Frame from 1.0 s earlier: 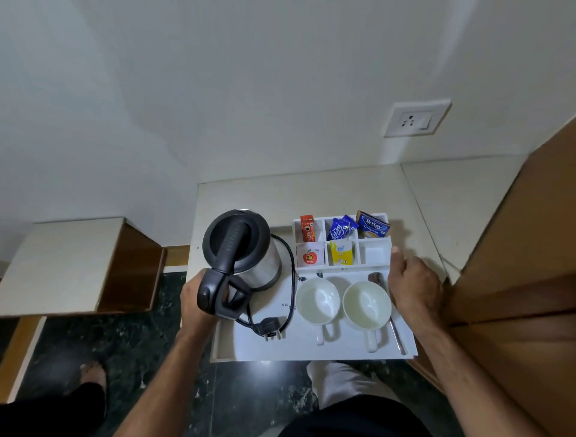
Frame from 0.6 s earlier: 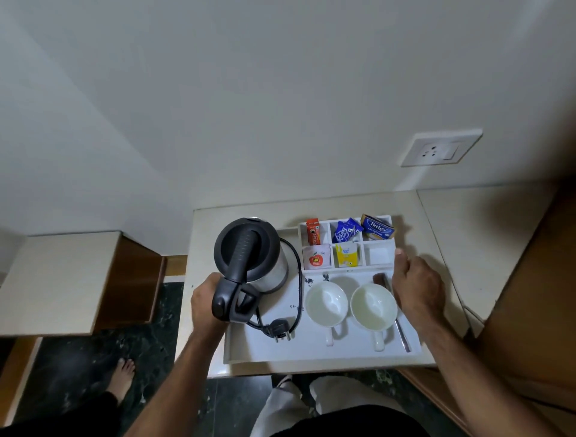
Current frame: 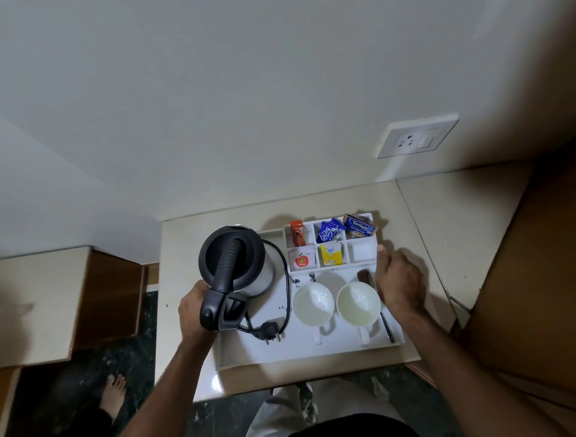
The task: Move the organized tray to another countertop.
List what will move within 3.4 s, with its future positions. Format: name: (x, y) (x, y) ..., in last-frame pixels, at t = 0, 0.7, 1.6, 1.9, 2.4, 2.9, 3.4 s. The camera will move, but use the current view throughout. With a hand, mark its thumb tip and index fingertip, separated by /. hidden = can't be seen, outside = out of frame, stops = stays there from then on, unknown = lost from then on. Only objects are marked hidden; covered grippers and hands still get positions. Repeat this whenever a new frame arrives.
white tray with kettle and sachets: (301, 292) (303, 278) (287, 278) stops
white cup: (313, 305) (314, 288) (314, 288) (315, 286) (339, 258) (409, 211) (406, 216)
white cup: (358, 305) (355, 286) (355, 286) (353, 286) (389, 271) (444, 244) (440, 225)
left hand: (223, 298)/(216, 301) (210, 279)/(206, 281) (322, 295)/(315, 280) (341, 309)/(303, 262) (357, 274)/(337, 239) (422, 228)/(403, 202) (416, 231)/(399, 208)
right hand: (383, 246)/(392, 266) (377, 229)/(385, 247) (344, 297)/(366, 261) (342, 309)/(367, 261) (372, 291)/(404, 255) (428, 256)/(462, 234) (427, 235)/(457, 213)

